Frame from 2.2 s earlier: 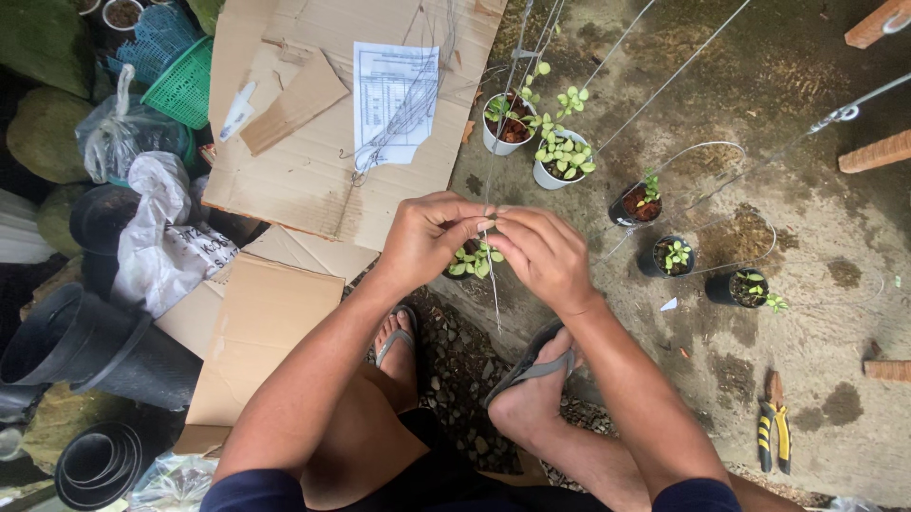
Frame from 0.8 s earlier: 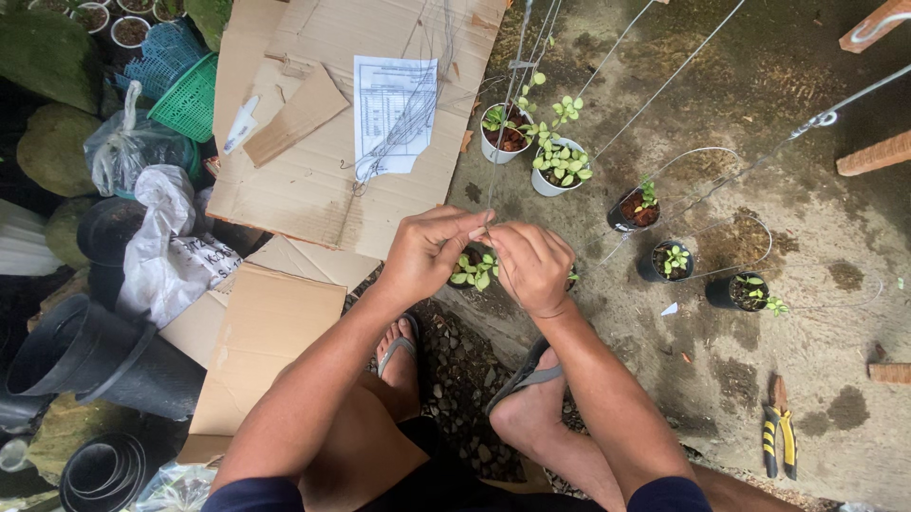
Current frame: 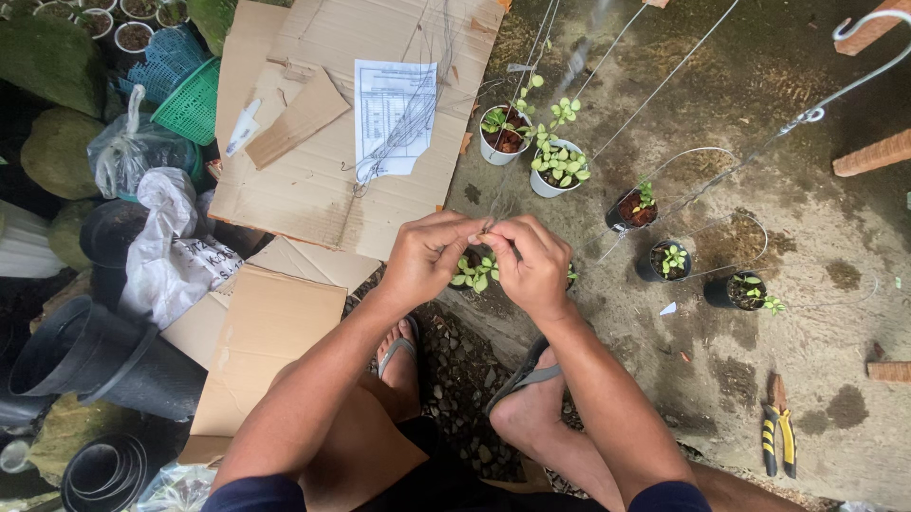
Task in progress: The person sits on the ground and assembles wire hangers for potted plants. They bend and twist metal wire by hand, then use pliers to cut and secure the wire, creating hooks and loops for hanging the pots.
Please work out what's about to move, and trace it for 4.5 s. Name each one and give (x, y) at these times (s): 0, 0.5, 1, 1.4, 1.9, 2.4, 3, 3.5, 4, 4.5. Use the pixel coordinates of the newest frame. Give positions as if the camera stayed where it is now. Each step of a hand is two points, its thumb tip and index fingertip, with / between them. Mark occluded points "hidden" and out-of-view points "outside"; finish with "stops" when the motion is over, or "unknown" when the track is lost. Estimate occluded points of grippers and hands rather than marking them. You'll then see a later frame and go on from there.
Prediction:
left hand: (467, 235)/(487, 220) (465, 240)/(486, 221) (481, 232)/(484, 213) (477, 229)/(482, 213) (477, 230)/(485, 215) (478, 232)/(486, 217) (479, 230)/(487, 215) (481, 228)/(488, 217) (488, 229)/(495, 217) (484, 219)/(487, 210)
right hand: (486, 231)/(496, 229) (487, 230)/(497, 227) (484, 233)/(490, 230) (481, 235)/(487, 227) (479, 238)/(484, 232) (480, 237)/(486, 232) (481, 235)/(482, 230) (488, 242)/(490, 231) (494, 242)/(493, 231) (667, 390)/(673, 381)

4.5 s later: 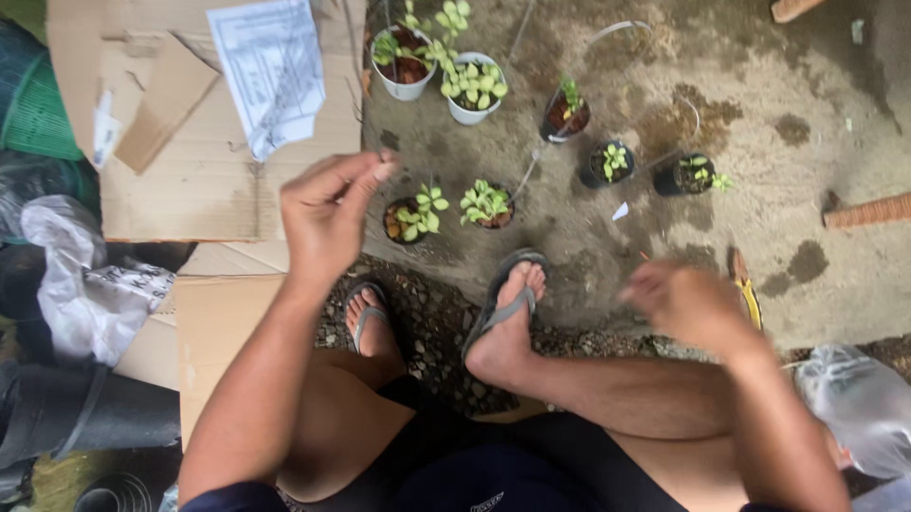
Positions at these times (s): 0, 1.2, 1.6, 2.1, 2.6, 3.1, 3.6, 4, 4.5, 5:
yellow and black pliers: (746, 292) (751, 299) (789, 281) (565, 280) (454, 206) (488, 215) (463, 209) stops
twisted wire hanger with hook: (387, 154) (395, 162) (395, 162) (398, 165) (388, 169) (398, 166) stops
left hand: (387, 169)/(388, 156) (392, 182)/(394, 169) (391, 187)/(395, 173) (392, 186)/(395, 173) (384, 191)/(388, 180) (393, 188)/(395, 175) stops
right hand: (632, 296)/(637, 285) (729, 282)/(756, 283) (761, 283)/(766, 291) (604, 304)/(574, 273) (507, 225)/(496, 199) (550, 253)/(518, 214) (523, 231)/(502, 206) (525, 236)/(496, 201) (522, 234)/(495, 206) (520, 238)/(494, 208)

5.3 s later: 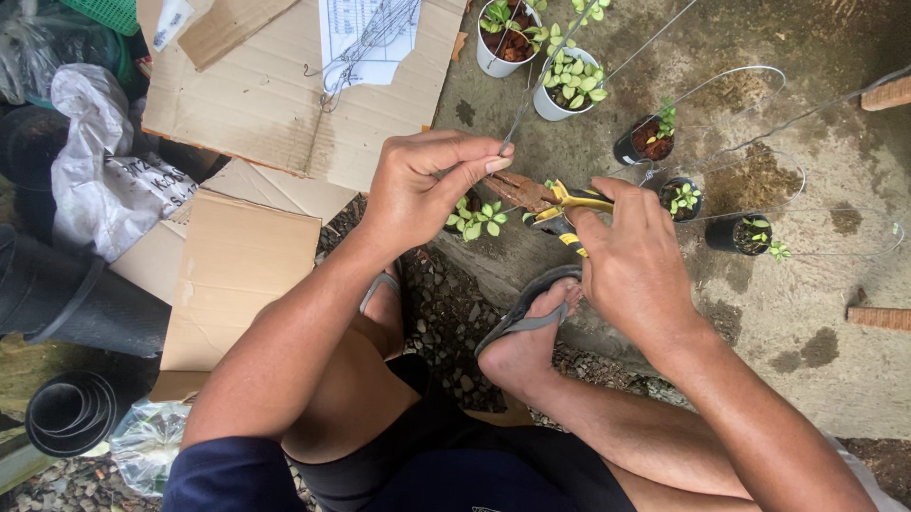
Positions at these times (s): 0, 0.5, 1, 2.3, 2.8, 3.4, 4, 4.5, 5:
yellow and black pliers: (557, 205) (558, 201) (555, 201) (570, 235) (643, 299) (615, 257) (626, 256) stops
twisted wire hanger with hook: (510, 138) (511, 138) (508, 141) (499, 133) (503, 136) (505, 138) (531, 121) (537, 132) (534, 136)
right hand: (594, 245)/(578, 209) (595, 242)/(584, 222) (592, 240)/(583, 222) (598, 266)/(595, 232) (632, 328)/(640, 308) (597, 274)/(621, 265) (583, 103)/(591, 55) (605, 106)/(593, 103) (601, 98)/(587, 102)

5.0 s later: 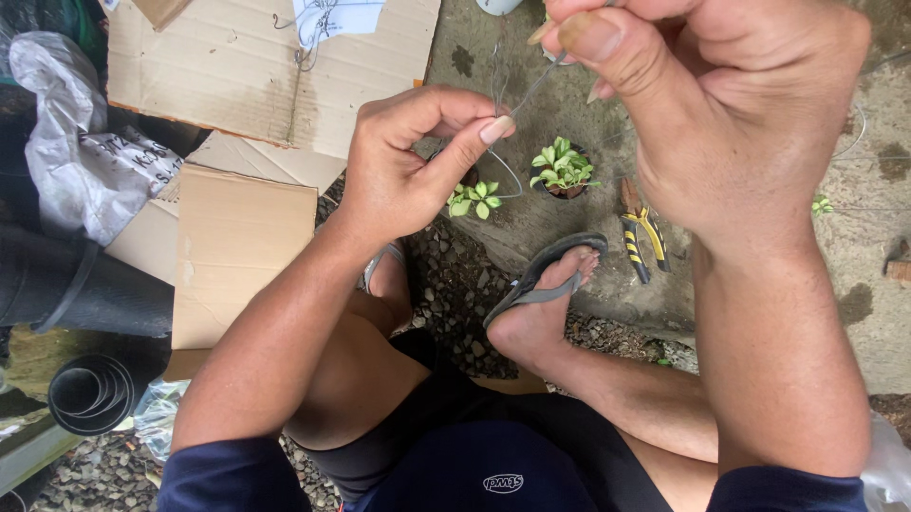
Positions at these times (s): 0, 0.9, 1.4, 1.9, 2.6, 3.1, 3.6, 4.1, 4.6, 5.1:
twisted wire hanger with hook: (527, 94) (524, 88) (515, 75) (503, 86) (500, 94) stops
left hand: (495, 125)/(498, 117) (481, 120)/(488, 125) (476, 100)/(477, 104) (474, 117)/(477, 113) (469, 115)/(463, 121) (464, 93)/(461, 106) (463, 92)/(469, 107) (462, 138)/(451, 107) (469, 150)/(472, 125) (471, 143)/(472, 136)
right hand: (609, 40)/(590, 46) (591, 19)/(588, 38) (574, 27)/(583, 21) (492, 94)/(507, 87) (490, 102)/(517, 104) (484, 112)/(508, 110) (490, 101)/(513, 103) (482, 100)/(506, 104) (482, 103)/(511, 107) (485, 107)/(513, 110)

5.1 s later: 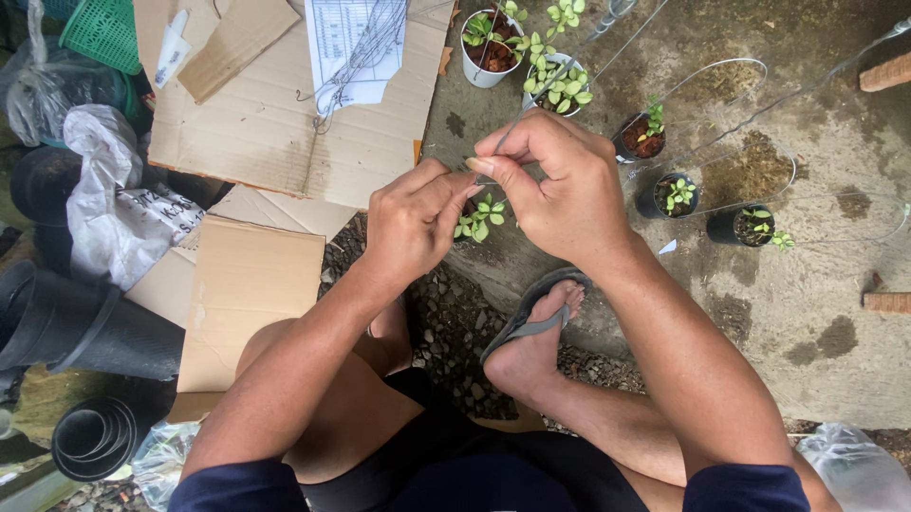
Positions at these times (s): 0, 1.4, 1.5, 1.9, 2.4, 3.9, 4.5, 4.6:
twisted wire hanger with hook: (494, 148) (485, 135) (483, 134) (484, 139) (484, 141) (490, 132) (496, 107) (494, 111)
left hand: (470, 187)/(471, 181) (458, 188)/(461, 171) (461, 192)/(461, 175) (460, 185)/(460, 176) (459, 182)/(459, 174) (452, 182)/(453, 164) (432, 156)/(428, 130) (453, 169)/(451, 136)
right hand: (480, 157)/(503, 160) (479, 130)/(479, 119) (476, 135)/(478, 122) (472, 144)/(479, 131) (476, 144)/(484, 137) (484, 132)/(494, 130) (489, 102)/(506, 110) (485, 109)/(503, 114)

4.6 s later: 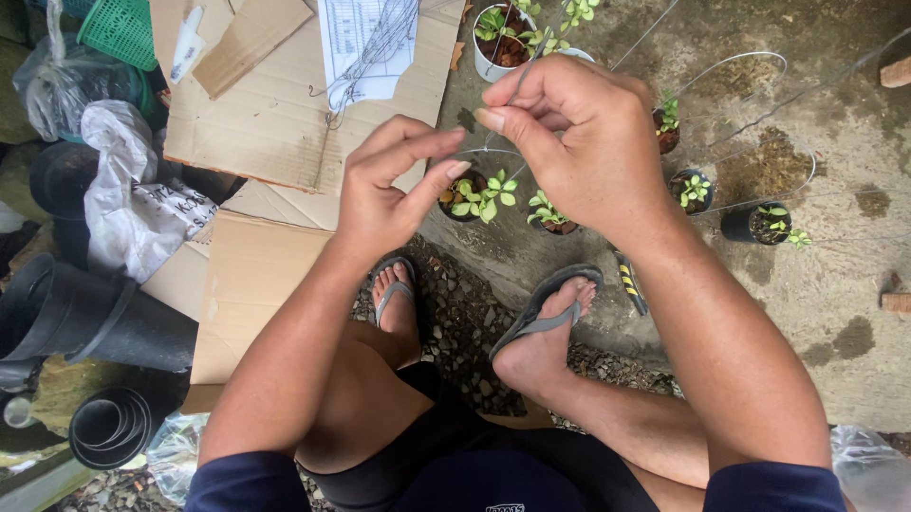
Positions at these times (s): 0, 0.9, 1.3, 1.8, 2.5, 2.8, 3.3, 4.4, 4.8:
twisted wire hanger with hook: (501, 110) (495, 127) (496, 120) (494, 122) (503, 142) (490, 152) (490, 154) (484, 169) (479, 159)
left hand: (460, 168)/(458, 136) (476, 171)/(479, 149) (479, 167)/(479, 155) (479, 165)/(481, 154) (489, 167)/(491, 160) (484, 166)/(487, 158) (483, 167)/(486, 157) (485, 168)/(484, 163) (475, 158)/(480, 154)
right hand: (493, 108)/(510, 113) (485, 125)/(495, 122) (487, 123)/(488, 109) (483, 121)/(490, 121) (530, 142)/(543, 109) (498, 203)/(496, 183) (476, 179)/(476, 171) (490, 223)/(481, 221) (504, 218)/(486, 203)

